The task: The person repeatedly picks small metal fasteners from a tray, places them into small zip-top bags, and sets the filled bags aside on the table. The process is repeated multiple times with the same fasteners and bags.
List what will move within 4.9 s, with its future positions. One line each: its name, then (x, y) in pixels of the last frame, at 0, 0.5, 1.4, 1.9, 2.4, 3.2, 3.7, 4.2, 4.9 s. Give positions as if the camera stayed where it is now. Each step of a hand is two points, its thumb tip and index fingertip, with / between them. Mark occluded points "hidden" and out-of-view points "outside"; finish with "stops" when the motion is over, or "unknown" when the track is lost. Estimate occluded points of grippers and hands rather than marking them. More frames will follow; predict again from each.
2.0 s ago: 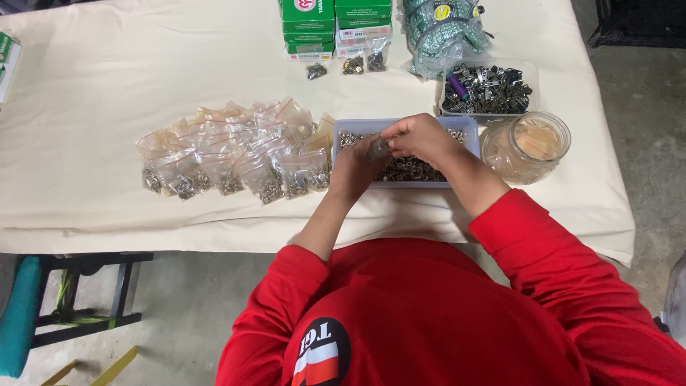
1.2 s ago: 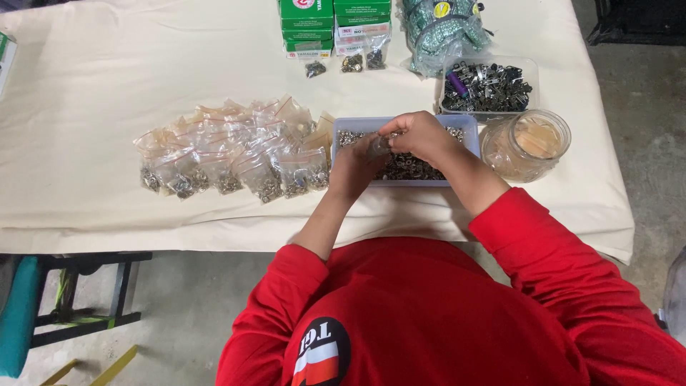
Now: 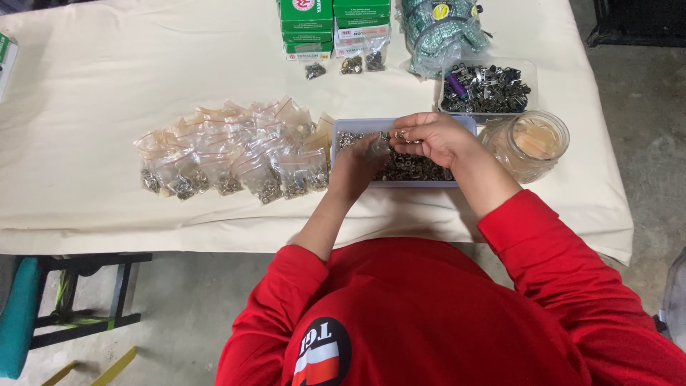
handful of small metal fasteners: (403, 135) (405, 138) (386, 139) (387, 139) (387, 136) hidden hidden hidden hidden
right hand: (403, 135)/(394, 124) (400, 132)/(392, 120) (392, 139)/(382, 128) (392, 139)/(382, 132) (396, 136)/(388, 128) (392, 139)/(376, 132) (393, 142)/(371, 135) (406, 166)/(406, 165) (412, 138)/(404, 126)

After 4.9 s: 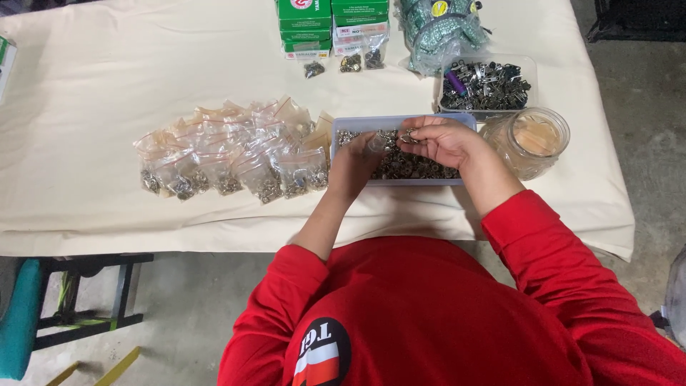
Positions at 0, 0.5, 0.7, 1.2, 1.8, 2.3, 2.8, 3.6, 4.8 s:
handful of small metal fasteners: (407, 136) (388, 136) (396, 137) (391, 141) (386, 135) (398, 133) (387, 135) (399, 133) (384, 134)
right hand: (411, 136)/(403, 123) (386, 138)/(381, 127) (394, 134)/(388, 124) (384, 134)/(381, 129) (390, 140)/(380, 131) (397, 131)/(388, 121) (388, 136)/(380, 126) (405, 132)/(393, 119) (390, 133)/(383, 122)

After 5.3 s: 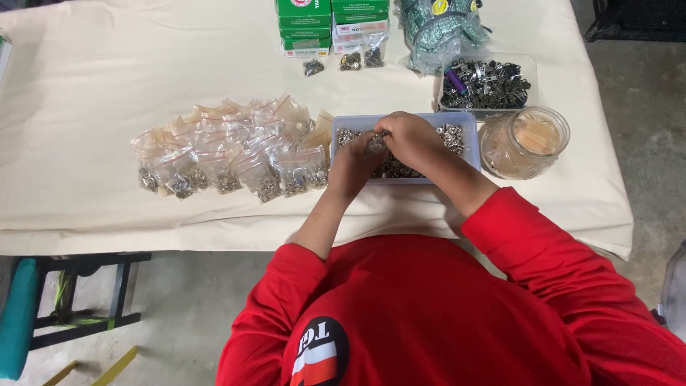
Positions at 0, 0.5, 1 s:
right hand: (389, 133)/(377, 130) (387, 134)/(374, 134) (402, 163)/(399, 157)

